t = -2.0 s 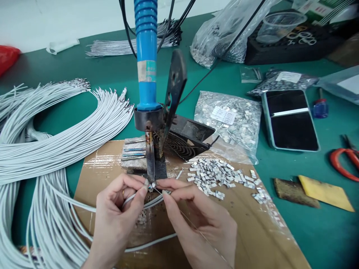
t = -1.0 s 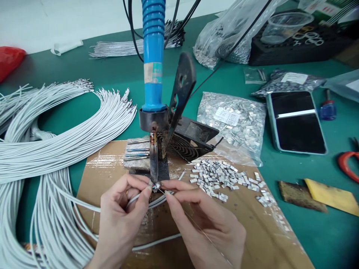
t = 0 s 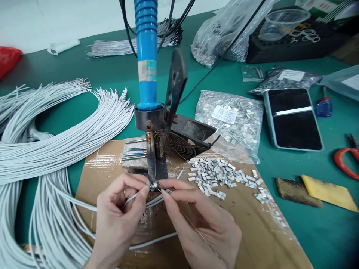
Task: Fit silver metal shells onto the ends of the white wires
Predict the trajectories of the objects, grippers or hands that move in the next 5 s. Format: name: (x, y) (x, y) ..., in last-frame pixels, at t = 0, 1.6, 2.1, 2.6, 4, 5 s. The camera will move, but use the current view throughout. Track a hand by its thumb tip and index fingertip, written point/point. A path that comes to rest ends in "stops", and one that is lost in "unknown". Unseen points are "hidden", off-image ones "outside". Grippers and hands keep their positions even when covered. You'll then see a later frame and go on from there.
thin solder wire: (196, 230) hidden hidden hidden (294, 252) outside
white wire with metal end: (131, 197) (132, 198) (132, 224) (136, 262) outside hidden
silver metal shell: hidden hidden hidden hidden (224, 195) (160, 243)
left hand: (147, 184)/(146, 193) (150, 188)/(147, 194) (150, 209)/(147, 222) (157, 243)/(154, 256) outside (159, 243)/(157, 257)
right hand: (166, 193)/(164, 203) (188, 192)/(188, 203) unknown

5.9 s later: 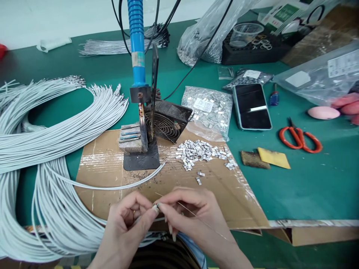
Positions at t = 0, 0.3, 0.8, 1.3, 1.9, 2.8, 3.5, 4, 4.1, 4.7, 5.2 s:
thin solder wire: (194, 214) (204, 224) (178, 218) (203, 226) (198, 213) (199, 218) (203, 217) (196, 210) (195, 211) (195, 211) (197, 209)
white wires being fitted with shells: (141, 217) (141, 221) (138, 221) (139, 216) (137, 210) (137, 211) (139, 214) (140, 206) (140, 206) (137, 206) (137, 207)
silver metal shell: (157, 205) (161, 212) (156, 204) (158, 204) (164, 199) (159, 205) (160, 205) (158, 201) (157, 201) (159, 199) (161, 199)
left hand: (162, 203)/(152, 220) (157, 208)/(157, 227) (158, 197)/(152, 209) (153, 201)/(151, 210) (158, 190)/(148, 206) (162, 194)/(149, 208) (158, 201)/(154, 212) (159, 190)/(149, 206) (159, 190)/(149, 205) (159, 191)/(148, 204) (161, 193)/(149, 205)
right hand: (157, 204)/(155, 212) (164, 209)/(158, 220) (163, 207)/(153, 205) (158, 200)/(151, 207) (164, 195)/(158, 194) (160, 198)/(153, 197) (160, 200)/(155, 208) (160, 197)/(153, 202) (158, 198)/(149, 201) (159, 198)/(153, 199) (162, 196)/(158, 197)

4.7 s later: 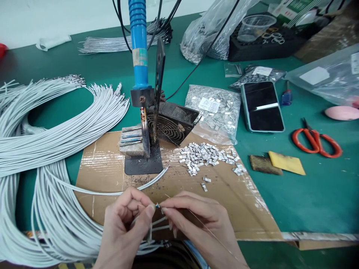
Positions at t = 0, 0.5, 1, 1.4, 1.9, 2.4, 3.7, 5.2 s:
thin solder wire: (202, 226) (205, 225) (204, 227) (194, 214) (205, 226) (201, 223) (207, 218) (193, 202)
white wires being fitted with shells: (138, 217) (138, 219) (138, 219) (138, 218) (138, 217) (138, 215) (140, 214) (134, 189)
silver metal shell: (162, 210) (165, 211) (162, 212) (163, 210) (164, 208) (161, 209) (164, 201) (155, 176)
left hand: (162, 202)/(151, 215) (164, 204)/(151, 216) (165, 205)/(152, 216) (163, 203)/(151, 214) (161, 204)/(153, 211) (162, 203)/(152, 210) (163, 203)/(156, 209) (150, 178)/(148, 186)
right hand: (162, 209)/(156, 210) (166, 207)/(161, 209) (162, 209)/(157, 210) (176, 207)/(167, 205) (166, 203)/(162, 207) (164, 204)/(158, 203) (166, 196)/(162, 197) (179, 177)/(181, 196)

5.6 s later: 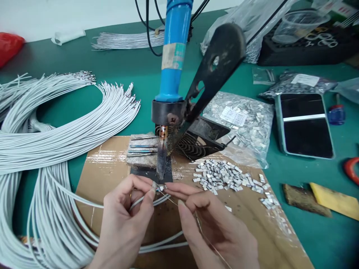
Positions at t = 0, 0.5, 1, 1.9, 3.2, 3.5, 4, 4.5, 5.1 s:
white wires being fitted with shells: (137, 201) (137, 196) (136, 194) (135, 194) (136, 194) (135, 194) (135, 194) (136, 195) (137, 196)
silver metal shell: (161, 188) (161, 183) (160, 182) (159, 182) (159, 182) (159, 182) (159, 181) (160, 183) (161, 185)
left hand: (157, 189)/(154, 198) (156, 184)/(152, 191) (152, 180)/(153, 189) (151, 180)/(153, 188) (148, 180)/(151, 189) (153, 178)/(153, 187) (151, 180)/(150, 188) (156, 182)/(152, 189) (157, 187)/(152, 194)
right hand: (180, 201)/(185, 219) (179, 195)/(181, 212) (180, 192)/(182, 209) (179, 192)/(181, 209) (177, 191)/(179, 209) (177, 191)/(179, 207) (177, 192)/(179, 209) (177, 193)/(180, 211) (178, 192)/(182, 211)

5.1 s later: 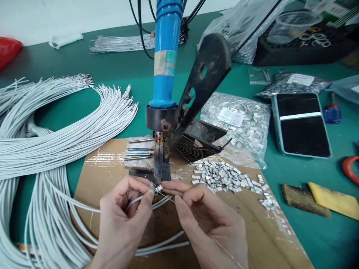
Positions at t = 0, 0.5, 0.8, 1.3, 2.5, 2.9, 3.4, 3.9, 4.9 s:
thin solder wire: (204, 230) (203, 231) (201, 229) (200, 228) (199, 229) (199, 228) (199, 229) (198, 228) (196, 229)
right hand: (176, 195)/(180, 215) (175, 196)/(180, 215) (173, 197)/(179, 214) (173, 196)/(179, 215) (173, 196)/(177, 215) (172, 196)/(177, 214) (172, 195)/(176, 213) (171, 196)/(174, 212) (170, 196)/(172, 209)

